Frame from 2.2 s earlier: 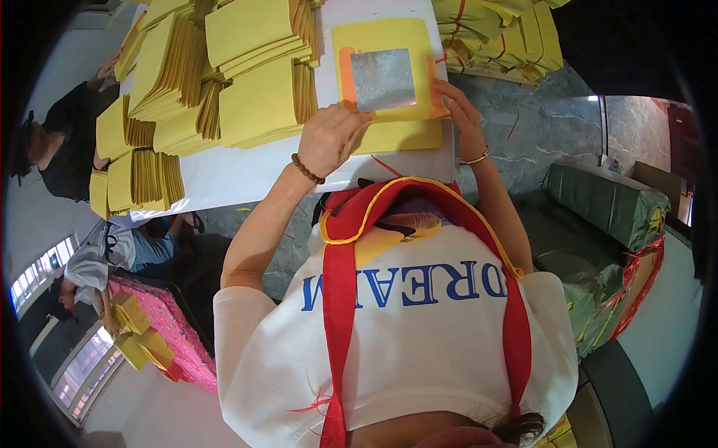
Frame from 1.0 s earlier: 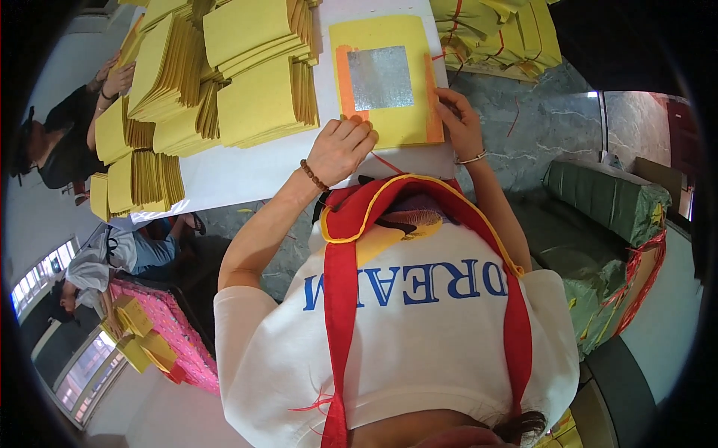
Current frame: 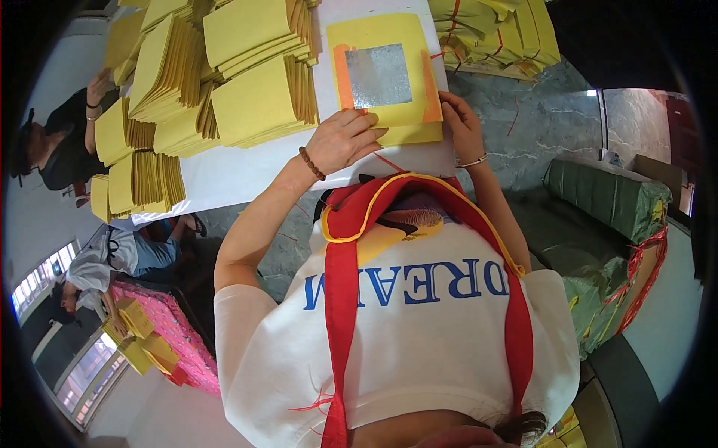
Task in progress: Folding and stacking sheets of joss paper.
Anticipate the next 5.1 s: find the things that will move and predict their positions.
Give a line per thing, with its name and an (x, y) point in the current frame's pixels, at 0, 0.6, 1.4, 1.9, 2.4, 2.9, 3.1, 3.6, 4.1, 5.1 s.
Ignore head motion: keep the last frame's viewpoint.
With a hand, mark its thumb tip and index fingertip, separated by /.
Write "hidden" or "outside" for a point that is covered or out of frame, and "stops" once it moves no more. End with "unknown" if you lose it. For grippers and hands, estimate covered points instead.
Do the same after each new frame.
left hand: (376, 147)/(383, 131) (367, 131)/(376, 120) (369, 142)/(384, 124) (363, 135)/(386, 122) (373, 150)/(384, 124) (366, 131)/(371, 120) (363, 126)/(364, 120) (361, 124)/(361, 119) (358, 126)/(359, 120) (363, 119)/(365, 116)
right hand: (444, 105)/(438, 92) (444, 113)/(439, 100) (445, 120)/(440, 105) (440, 122)/(446, 95) (435, 115)/(439, 92) (441, 110)/(439, 94) (445, 110)/(443, 94) (435, 122)/(442, 95) (434, 115)/(440, 90) (445, 101)/(443, 84)

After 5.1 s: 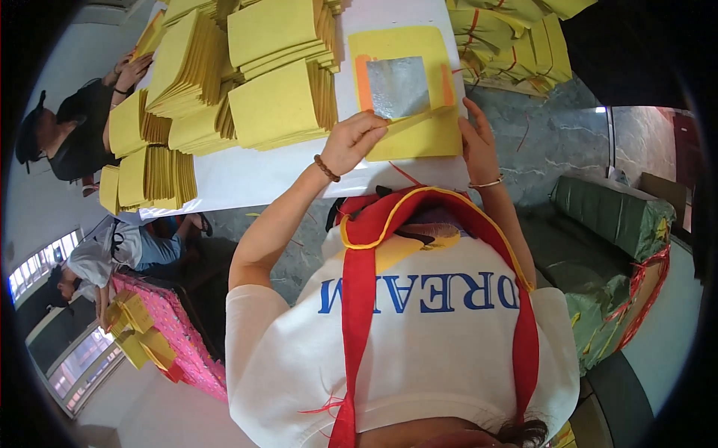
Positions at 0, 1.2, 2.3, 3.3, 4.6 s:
right hand: (464, 118)/(462, 100) (464, 117)/(458, 103) (448, 156)/(467, 111) (449, 143)/(461, 109) (455, 134)/(456, 110)

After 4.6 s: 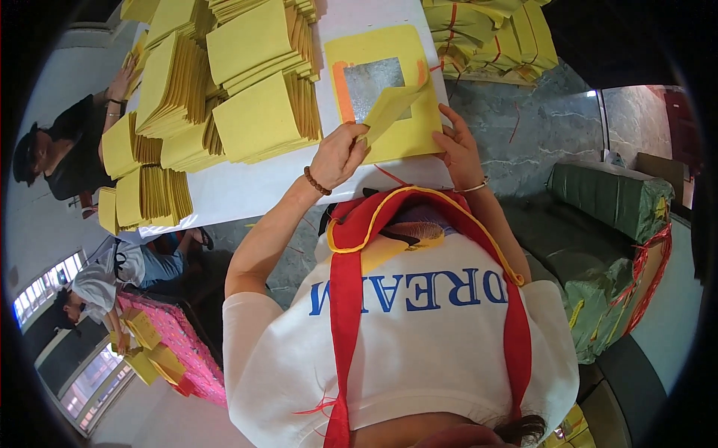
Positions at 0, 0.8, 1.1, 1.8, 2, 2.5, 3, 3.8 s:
left hand: (362, 145)/(365, 132) (376, 155)/(380, 138) (360, 145)/(364, 132) (366, 143)/(376, 128) (367, 143)/(379, 128) (366, 143)/(381, 131) (383, 162)/(386, 133) (382, 159)/(387, 134)
right hand: (437, 131)/(437, 106) (444, 121)/(434, 108) (439, 123)/(432, 110) (449, 121)/(453, 100) (446, 123)/(449, 101) (447, 124)/(446, 101) (436, 125)/(431, 112) (437, 123)/(432, 104)

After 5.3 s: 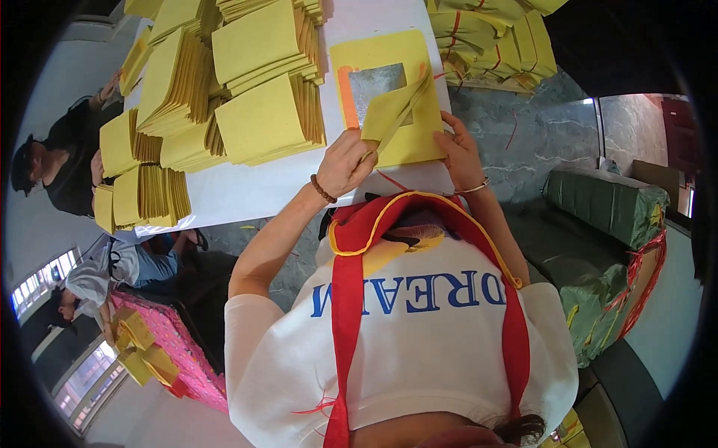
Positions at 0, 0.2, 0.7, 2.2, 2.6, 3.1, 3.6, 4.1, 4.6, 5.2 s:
left hand: (374, 154)/(373, 147) (373, 157)/(373, 149) (371, 156)/(369, 148) (372, 158)/(369, 129) (370, 156)/(369, 129) (372, 152)/(382, 131) (365, 152)/(369, 125) (372, 157)/(357, 116) (385, 142)/(389, 126) (409, 96)/(398, 81)
right hand: (436, 134)/(433, 113) (434, 131)/(433, 110) (428, 131)/(435, 103) (424, 132)/(417, 115) (433, 130)/(430, 116) (422, 134)/(424, 112) (431, 122)/(432, 107) (436, 116)/(444, 94) (430, 109)/(426, 92) (400, 132)/(410, 98)

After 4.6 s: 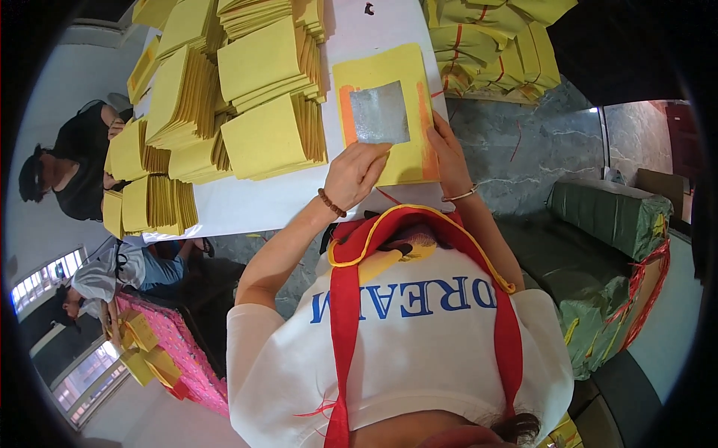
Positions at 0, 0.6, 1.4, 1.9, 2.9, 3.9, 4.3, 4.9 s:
bunch of yellow joss paper sheets with silver foil: (384, 114) (386, 110) (390, 115) (390, 114) (388, 115) (386, 117) (383, 116) (400, 85)
left hand: (384, 161)/(388, 146) (407, 116)/(397, 100) (392, 116)/(397, 121) (389, 116)/(396, 122) (388, 116)/(395, 120) (382, 115)/(392, 119) (381, 115)/(390, 110) (327, 113)/(330, 65)
right hand: (428, 128)/(425, 110) (398, 152)/(408, 117) (428, 141)/(434, 113) (431, 136)/(435, 111) (431, 138)/(429, 115) (422, 127)/(417, 113) (415, 134)/(411, 116) (444, 102)/(435, 87)

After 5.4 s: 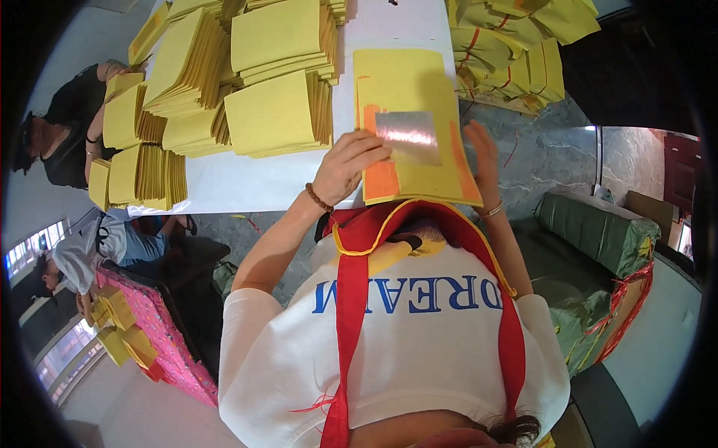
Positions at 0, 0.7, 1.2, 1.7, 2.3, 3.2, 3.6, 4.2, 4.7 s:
bunch of yellow joss paper sheets with silver foil: (413, 137) (402, 117) (402, 117) (403, 115) (402, 118) (373, 100) (275, 110) stops
left hand: (366, 161)/(388, 150) (367, 134)/(357, 111) (368, 130)/(347, 101) (386, 130)/(384, 96) (422, 139)/(424, 109) (371, 122)/(398, 81) (272, 138)/(288, 106) (285, 153)/(294, 114) (285, 149)/(293, 112)
right hand: (460, 151)/(472, 124) (436, 138)/(445, 111) (436, 136)/(438, 115) (436, 136)/(438, 117) (429, 152)/(437, 124) (440, 154)/(447, 130) (437, 157)/(426, 143) (437, 160)/(426, 148) (437, 153)/(429, 142)

